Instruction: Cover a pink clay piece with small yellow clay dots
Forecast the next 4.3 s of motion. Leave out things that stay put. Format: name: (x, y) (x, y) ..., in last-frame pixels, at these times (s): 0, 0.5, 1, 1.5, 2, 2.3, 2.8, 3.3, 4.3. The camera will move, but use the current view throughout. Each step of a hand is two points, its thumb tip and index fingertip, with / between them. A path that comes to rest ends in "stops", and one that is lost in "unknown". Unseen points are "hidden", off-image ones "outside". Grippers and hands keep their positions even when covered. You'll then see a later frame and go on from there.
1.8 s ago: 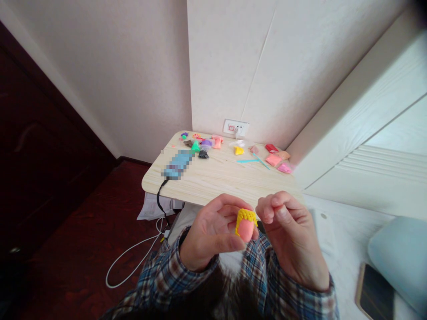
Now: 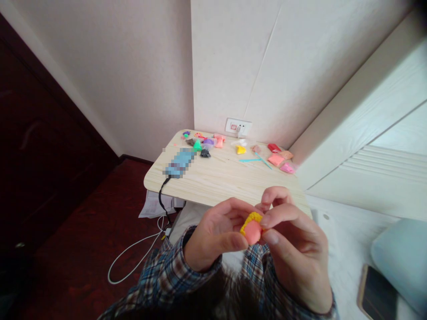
pink clay piece with yellow dots: (253, 229) (258, 233) (259, 233) (243, 229) (244, 229) (242, 227) (244, 229) (243, 221) (236, 216)
small yellow clay scrap: hidden hidden hidden (259, 224) (259, 226) (258, 227) (262, 237) (260, 228) (254, 220)
left hand: (249, 245)/(257, 219) (257, 258)/(255, 222) (259, 260)/(259, 219) (239, 253)/(248, 218) (240, 253)/(249, 220) (239, 248)/(246, 220) (235, 239)/(249, 219) (235, 229)/(248, 214) (232, 223)/(242, 207)
right hand: (259, 228)/(259, 228) (264, 221)/(260, 221) (268, 224)/(268, 217) (260, 213)/(255, 215) (257, 218)/(255, 225) (260, 219)/(253, 219) (260, 229)/(257, 233) (258, 223)/(255, 229) (264, 214)/(265, 222)

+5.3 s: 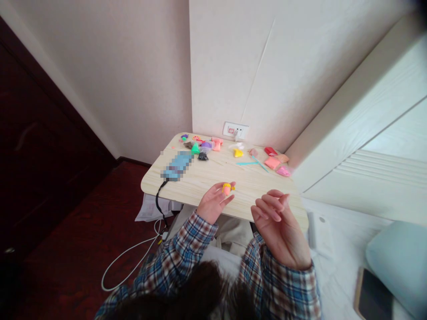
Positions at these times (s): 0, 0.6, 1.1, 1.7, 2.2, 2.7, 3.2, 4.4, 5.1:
pink clay piece with yellow dots: (226, 188) (225, 179) (222, 181) (218, 181) (223, 190) (245, 209) (247, 213) (258, 235) (253, 227)
small yellow clay scrap: (234, 188) (229, 189) (226, 190) hidden hidden hidden hidden (223, 189) (223, 189)
left hand: (228, 193)/(226, 186) (223, 179)/(223, 174) (215, 174)/(220, 171) (218, 185)/(219, 176) (224, 195)/(225, 181) (252, 225)/(247, 193) (254, 232)/(247, 198) (261, 258)/(260, 221) (262, 244)/(257, 215)
right hand: (285, 190)/(278, 207) (284, 189)/(277, 206) (283, 189)/(277, 204) (292, 196)/(278, 209) (297, 202)/(284, 217) (281, 213)/(278, 216) (281, 211)/(278, 214) (276, 226)/(274, 232) (270, 224)/(264, 225)

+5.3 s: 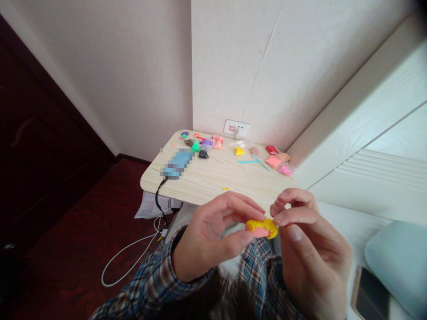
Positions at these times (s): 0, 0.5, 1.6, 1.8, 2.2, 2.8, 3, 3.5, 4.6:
pink clay piece with yellow dots: (261, 229) (258, 223) (259, 223) (260, 224) (260, 226) (263, 230) (263, 230) (261, 227) (230, 196)
left hand: (265, 236)/(262, 226) (258, 217)/(256, 215) (269, 243)/(272, 211) (272, 244)/(275, 213) (272, 243)/(276, 215) (272, 251)/(279, 221) (270, 250)/(277, 220) (270, 242)/(274, 216) (227, 192)/(231, 190)
right hand: (281, 222)/(270, 226) (278, 224)/(278, 231) (268, 227)/(267, 235) (264, 227)/(262, 236) (260, 229)/(260, 235) (259, 235)/(267, 241) (260, 234)/(268, 241) (280, 236)/(276, 233) unknown

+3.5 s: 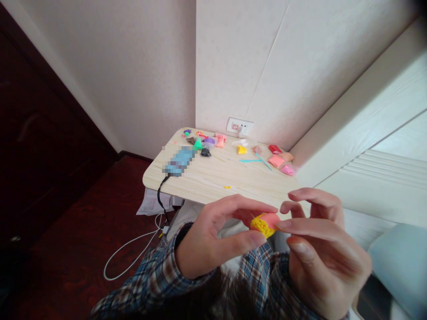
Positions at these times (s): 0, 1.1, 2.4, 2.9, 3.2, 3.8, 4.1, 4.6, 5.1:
pink clay piece with yellow dots: (265, 225) (234, 193) (247, 211) (249, 216) (251, 213) (253, 217) (251, 215) (251, 214) (247, 214)
small yellow clay scrap: (227, 187) hidden (262, 200) (267, 210) (269, 204) (270, 211) (274, 214) (270, 210) (264, 210)
left hand: (275, 240)/(278, 215) (231, 189)/(235, 188) (245, 210)/(254, 208) (247, 213)/(256, 213) (250, 209)/(258, 211) (250, 214)/(259, 213) (251, 213)/(256, 212) (248, 215)/(262, 214) (244, 210)/(254, 212)

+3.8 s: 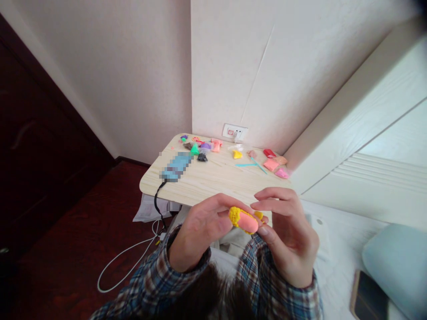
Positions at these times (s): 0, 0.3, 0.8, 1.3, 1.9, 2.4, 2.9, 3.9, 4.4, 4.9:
pink clay piece with yellow dots: (244, 220) (242, 219) (242, 218) (238, 218) (237, 215) (236, 218) (239, 217) (242, 227) (240, 234) (235, 229)
small yellow clay scrap: (259, 215) (264, 217) (260, 214) (255, 214) (248, 210) (248, 220) (250, 216) (257, 227) (258, 234) (257, 230)
left hand: (240, 218)/(250, 217) (241, 217)/(248, 216) (239, 219)/(253, 217) (235, 215)/(245, 216) (233, 210)/(243, 212) (233, 212)/(242, 217) (233, 209)/(243, 222) (240, 220)/(250, 227) (234, 229)/(248, 234) (227, 223)/(243, 230)
right hand: (251, 220)/(249, 209) (260, 215)/(257, 218) (261, 211)/(253, 214) (254, 209)/(252, 213) (245, 207)/(243, 213) (246, 218)/(239, 217) (249, 213)/(242, 216) (256, 226)/(250, 227) (258, 228)/(257, 236) (258, 226)/(252, 228)

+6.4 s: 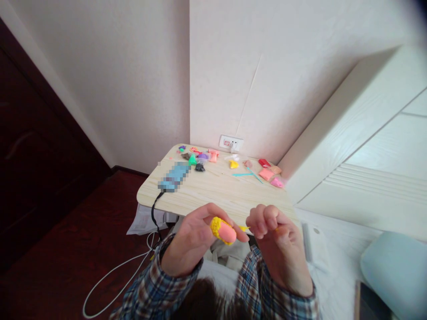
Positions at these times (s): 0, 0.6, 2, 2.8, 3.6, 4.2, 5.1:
pink clay piece with yellow dots: (223, 231) (241, 236) (245, 235) (241, 234) (236, 224) (242, 235) (252, 264)
small yellow clay scrap: (244, 229) (246, 220) hidden (240, 215) (234, 212) (239, 219) (258, 245)
left hand: (217, 230)/(230, 229) (235, 242)/(244, 228) (243, 244)/(246, 225) (255, 248)/(239, 227) (249, 236)/(233, 222) (248, 249)/(239, 229) (251, 284)/(247, 257)
right hand: (282, 224)/(267, 237) (319, 248)/(290, 253) (263, 226)/(275, 214) (248, 235)/(273, 216) (254, 235)/(258, 220) (262, 233)/(256, 221) (259, 234)/(257, 246)

